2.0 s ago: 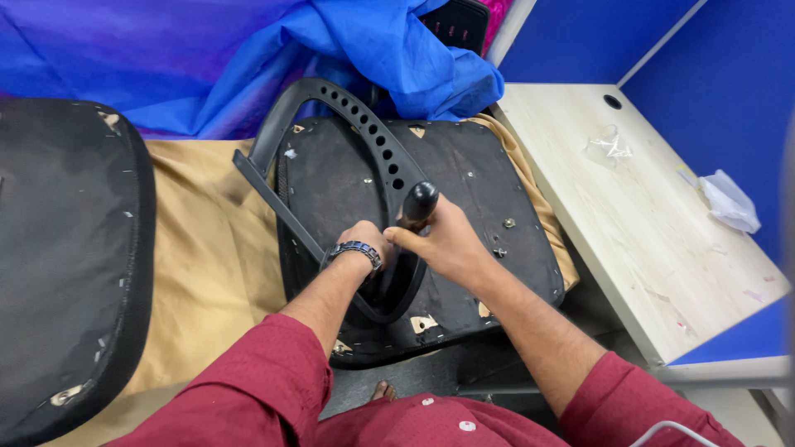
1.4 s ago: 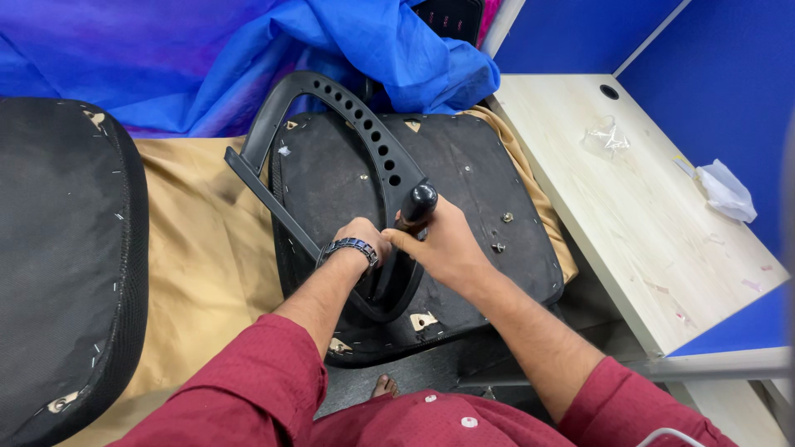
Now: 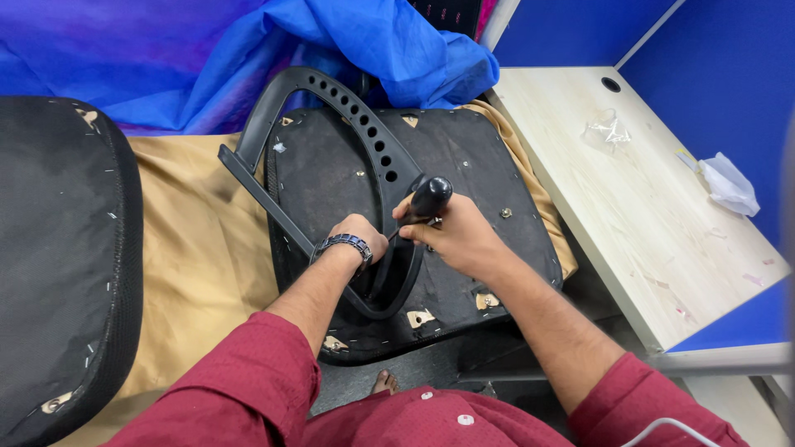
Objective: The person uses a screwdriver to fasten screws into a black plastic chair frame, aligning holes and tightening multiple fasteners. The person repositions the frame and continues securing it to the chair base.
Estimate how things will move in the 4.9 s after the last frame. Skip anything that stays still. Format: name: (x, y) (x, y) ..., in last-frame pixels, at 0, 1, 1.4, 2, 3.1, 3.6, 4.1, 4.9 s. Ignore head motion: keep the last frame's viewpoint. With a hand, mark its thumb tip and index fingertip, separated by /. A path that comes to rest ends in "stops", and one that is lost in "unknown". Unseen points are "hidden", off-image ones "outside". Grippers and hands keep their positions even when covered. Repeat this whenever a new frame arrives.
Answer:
right hand: (400, 233)/(399, 219) (400, 234)/(404, 215) (400, 245)/(400, 229) (396, 228)/(412, 208) (400, 232)/(399, 217) (403, 228)/(407, 211) (408, 240)/(406, 223) (399, 228)/(399, 205)

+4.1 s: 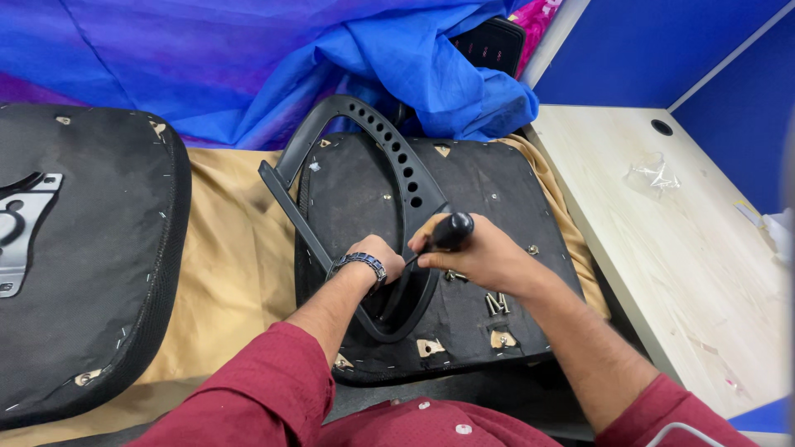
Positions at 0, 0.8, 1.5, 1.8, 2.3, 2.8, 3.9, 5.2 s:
black-handled screwdriver: (441, 238) (433, 224) (437, 232) (435, 234) (433, 227) (439, 231) (441, 233) (435, 242)
right hand: (419, 265)/(419, 248) (411, 252)/(414, 230) (412, 261)/(418, 243) (408, 260)/(410, 235) (406, 253)/(418, 237) (408, 258)/(415, 235) (414, 259)/(423, 242) (410, 264)/(412, 252)

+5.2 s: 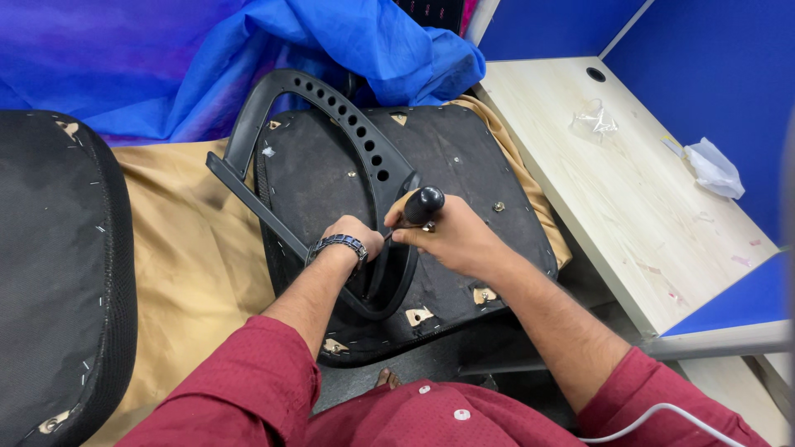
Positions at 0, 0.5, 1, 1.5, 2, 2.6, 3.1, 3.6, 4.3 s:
black-handled screwdriver: (415, 212) (421, 210) (420, 202) (423, 204) (428, 200) (422, 208) (416, 209) (410, 197) (409, 191)
right hand: (393, 239)/(393, 226) (395, 239)/(394, 223) (397, 232)/(401, 215) (392, 233)/(410, 213) (395, 228)/(414, 210) (400, 237)/(400, 220) (389, 237)/(393, 223) (386, 226)/(394, 206) (391, 224)/(391, 211)

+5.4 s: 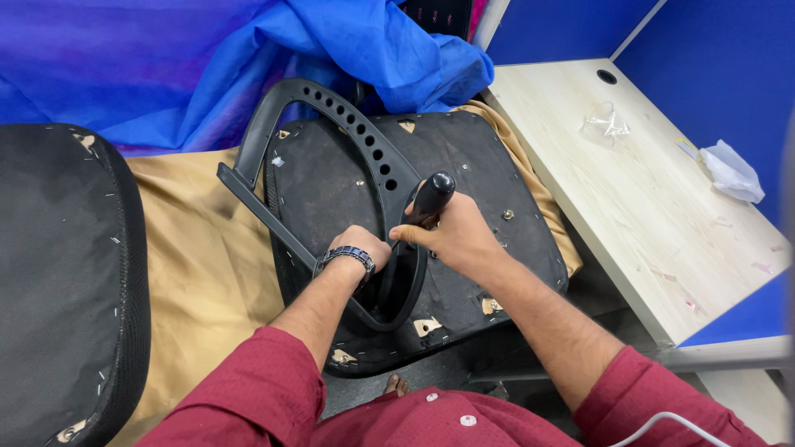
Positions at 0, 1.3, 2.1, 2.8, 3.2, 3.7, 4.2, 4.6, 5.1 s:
right hand: (393, 236)/(412, 219) (407, 230)/(405, 220) (393, 233)/(413, 214) (403, 231)/(411, 212) (404, 236)/(404, 223) (406, 240)/(403, 226) (406, 234)/(407, 220) (408, 227)/(411, 213) (400, 238)/(398, 225)

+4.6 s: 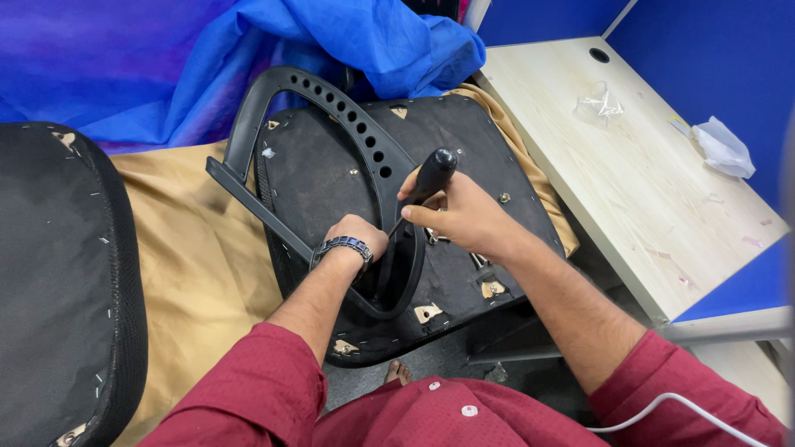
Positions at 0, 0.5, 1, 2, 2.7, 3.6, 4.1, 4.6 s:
black plastic chair armrest frame: (383, 171) (383, 172) (381, 170) (380, 173) (385, 180) (362, 196) (383, 200) (397, 220)
black-handled screwdriver: (426, 184) (417, 192) (409, 188) (492, 165) (459, 201) (409, 196) (438, 150) (462, 174)
left hand: (380, 236)/(370, 240) (378, 238)/(367, 238) (376, 237)/(369, 238) (371, 242)/(381, 234) (382, 263)/(377, 260) (240, 312)/(225, 277) (242, 312)/(249, 272) (246, 308)/(245, 258)
right hand: (403, 215)/(405, 201) (395, 226)/(393, 213) (387, 220)/(393, 206) (465, 156)/(465, 162) (438, 196)/(432, 184) (372, 171)/(379, 186) (404, 134)/(402, 140) (442, 156)/(429, 157)

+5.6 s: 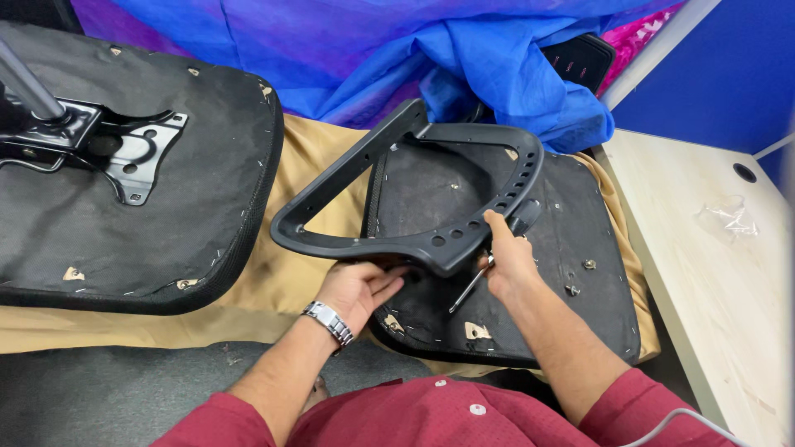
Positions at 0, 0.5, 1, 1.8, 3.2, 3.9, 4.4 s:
black plastic chair armrest frame: (455, 238) (418, 227) (395, 235) (453, 240) (414, 246) (405, 256) (417, 261)
black-handled screwdriver: (503, 245) (462, 264) (473, 244) (548, 279) (494, 221) (444, 233) (440, 230)
left hand: (381, 268)/(383, 254) (377, 205)/(350, 201) (347, 213)/(320, 195) (442, 257)/(445, 239) (397, 302)/(393, 295) (385, 237)/(403, 234) (400, 246)/(399, 235)
right hand: (489, 212)/(486, 225) (458, 217)/(444, 240) (451, 229)/(452, 245) (530, 259)/(527, 261) (465, 218)/(466, 221) (418, 236)/(421, 239) (414, 239)/(425, 246)

